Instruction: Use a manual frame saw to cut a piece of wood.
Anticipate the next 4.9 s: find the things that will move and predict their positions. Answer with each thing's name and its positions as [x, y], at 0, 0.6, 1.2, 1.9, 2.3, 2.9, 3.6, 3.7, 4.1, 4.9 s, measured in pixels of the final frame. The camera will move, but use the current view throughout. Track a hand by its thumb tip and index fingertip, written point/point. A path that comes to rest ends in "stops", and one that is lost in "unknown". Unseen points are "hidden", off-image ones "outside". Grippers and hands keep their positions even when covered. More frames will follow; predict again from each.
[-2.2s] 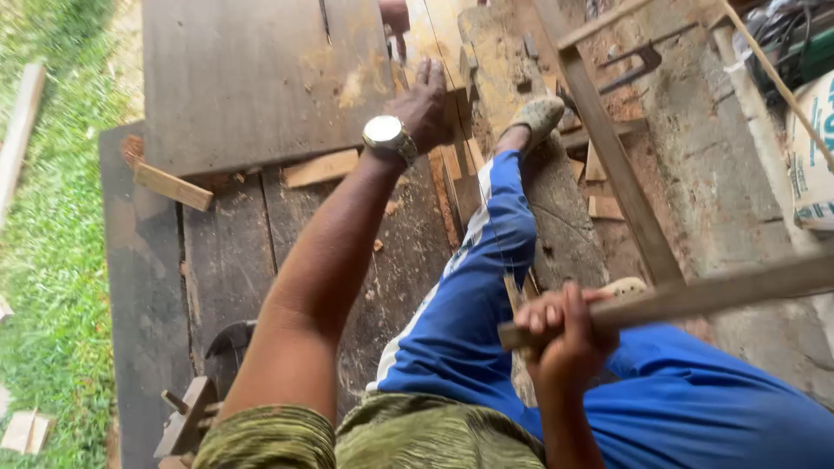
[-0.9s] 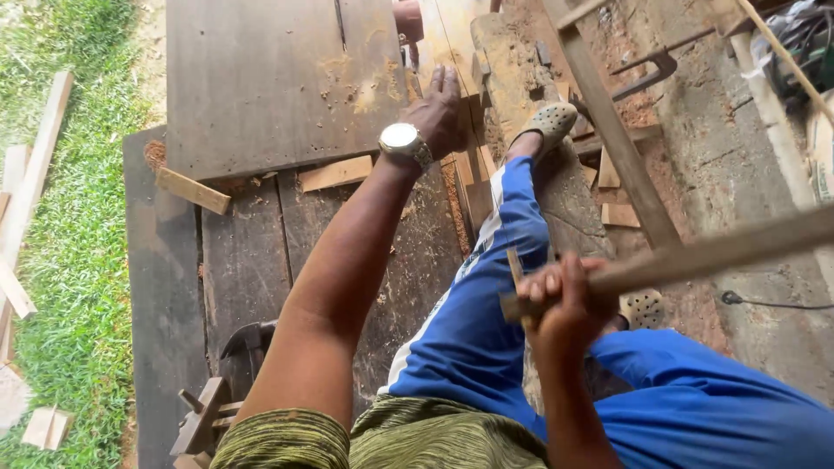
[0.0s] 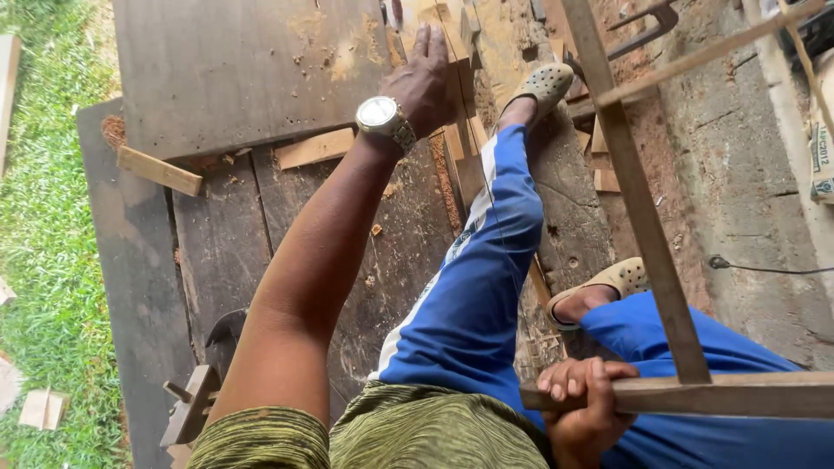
wooden frame saw: [632, 185] [626, 168] [628, 146] [643, 151] [603, 49] [612, 101] [609, 73] [606, 35] [651, 162] [620, 111]
right hand: [596, 360]/[596, 369] [587, 342]/[596, 352] [578, 305]/[589, 314] [599, 326]/[611, 331] [549, 187]/[559, 193] [567, 241]/[567, 239] [558, 202]/[574, 204] [559, 181]/[570, 185] [621, 378]/[641, 368] [565, 253]/[584, 253]

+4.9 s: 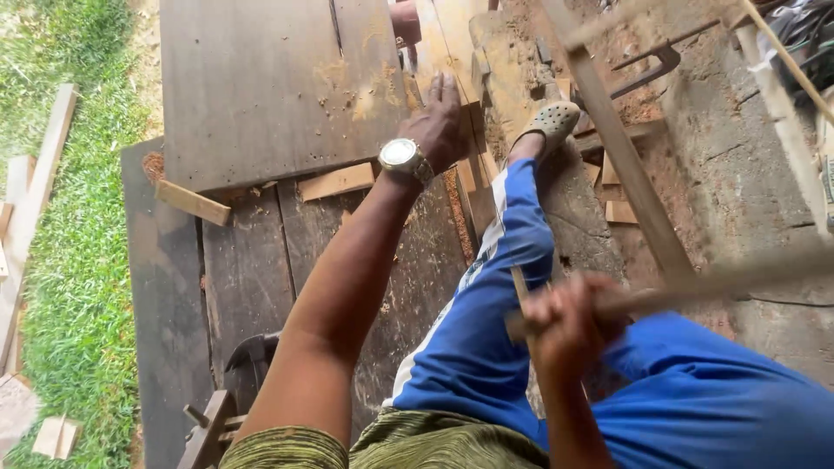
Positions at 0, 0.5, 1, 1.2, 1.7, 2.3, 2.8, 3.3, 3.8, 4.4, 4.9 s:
wooden frame saw: [616, 150] [651, 183] [652, 155] [664, 186] [588, 66] [633, 170] [591, 90] [649, 191] [639, 145] [602, 109] [614, 138]
right hand: [570, 281]/[589, 280] [634, 394]/[651, 387] [625, 354]/[643, 330] [646, 432]/[675, 389] [544, 210]/[574, 176] [617, 360]/[612, 383] [571, 205]/[562, 234] [645, 413]/[620, 430] [631, 307]/[610, 332] [585, 230]/[570, 253] [597, 273]/[582, 295]

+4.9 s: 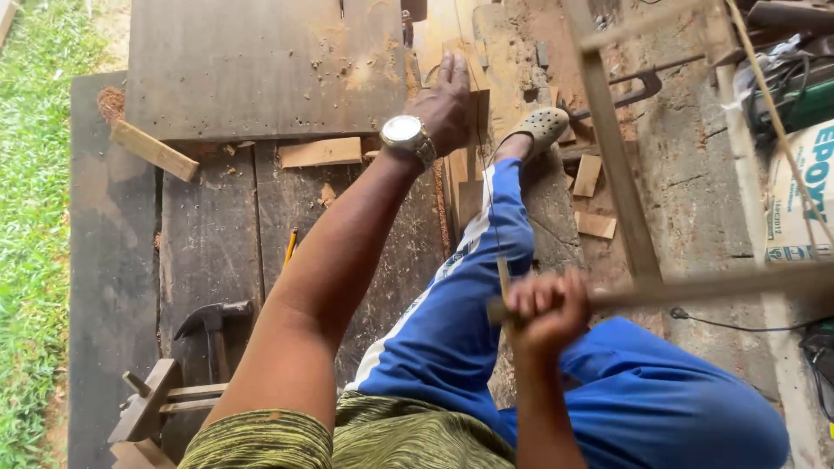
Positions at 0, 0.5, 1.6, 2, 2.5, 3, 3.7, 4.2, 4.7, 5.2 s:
wooden frame saw: [615, 146] [651, 191] [612, 121] [618, 182] [628, 202] [612, 126] [621, 148] [607, 143] [631, 223] [625, 187]
right hand: [579, 274]/[562, 293] [624, 391]/[607, 405] [577, 238]/[559, 260] [584, 352]/[567, 366] [593, 381]/[579, 392] [567, 242]/[552, 267] [581, 262]/[565, 283] [563, 258]/[549, 280] [596, 401]/[583, 409] [584, 336]/[566, 355]

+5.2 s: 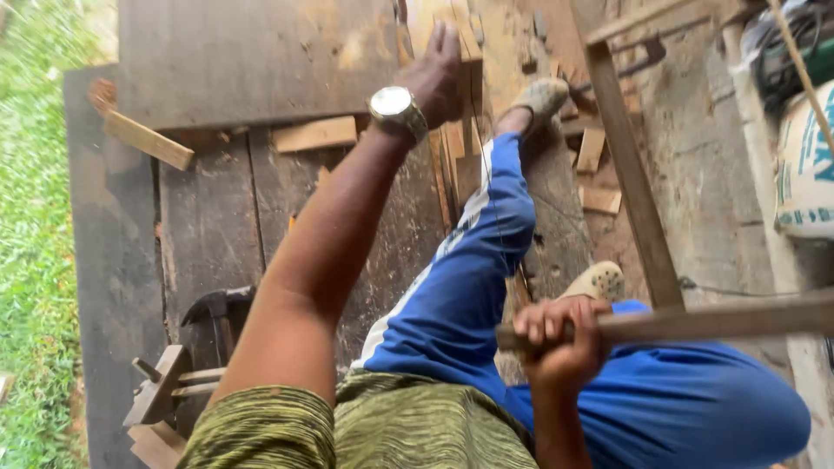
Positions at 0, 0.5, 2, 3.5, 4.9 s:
wooden frame saw: [627, 154] [607, 83] [619, 119] [623, 161] [628, 175]
right hand: [587, 308]/[569, 327] [565, 210]/[553, 232] [579, 253]/[563, 280] [590, 319]/[573, 340] [597, 354]/[587, 366]

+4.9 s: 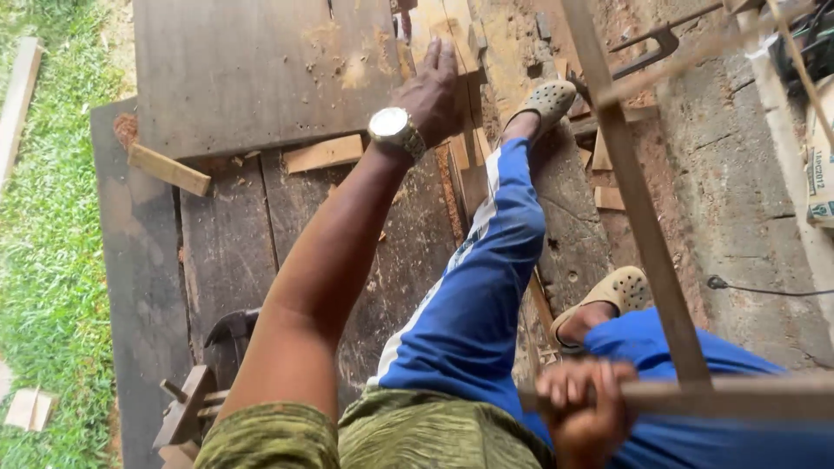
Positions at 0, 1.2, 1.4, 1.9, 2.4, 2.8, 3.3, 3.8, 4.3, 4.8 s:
wooden frame saw: [632, 185] [637, 112] [659, 193] [647, 104] [600, 50] [650, 184] [636, 150] [606, 86] [623, 147] [636, 174]
right hand: [610, 369]/[601, 382] [595, 243]/[581, 274] [638, 393]/[621, 412] [617, 264]/[604, 294] [571, 171]/[560, 199] [633, 388]/[619, 399] [611, 302]/[588, 331] [574, 214]/[558, 239] [594, 311]/[578, 329] [615, 357]/[606, 373]

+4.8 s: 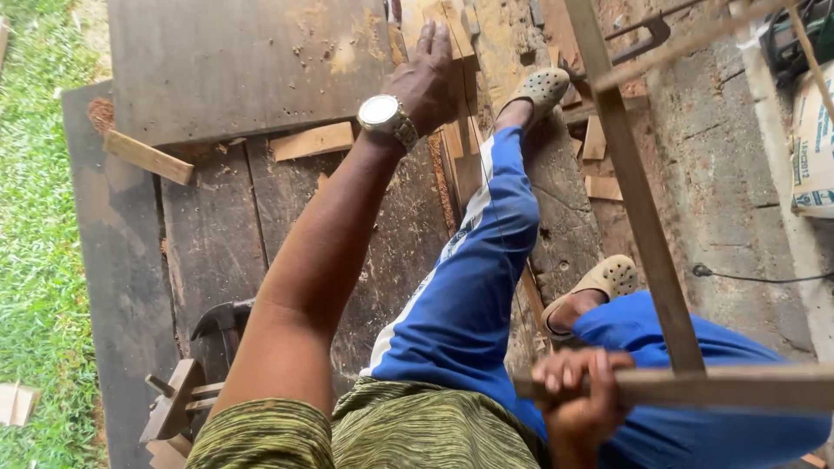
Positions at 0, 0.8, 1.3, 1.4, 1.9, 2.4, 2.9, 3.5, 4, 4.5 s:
wooden frame saw: [629, 172] [630, 183] [634, 162] [636, 195] [620, 123] [589, 62] [617, 147] [606, 161] [625, 134] [615, 66]
left hand: [428, 89]/[436, 21] [436, 90]/[434, 16] [427, 85]/[434, 23] [425, 83]/[437, 21] [426, 90]/[436, 22] [435, 87]/[431, 19] [457, 92]/[436, 22] [454, 113]/[434, 21] stops
right hand: [606, 355]/[596, 371] [600, 356]/[586, 370] [613, 343]/[593, 362] [614, 382]/[600, 393] [585, 260]/[571, 283] [553, 198]/[554, 214] [586, 312]/[569, 332] [590, 359]/[585, 371] [586, 309]/[588, 319] [563, 212]/[565, 229]

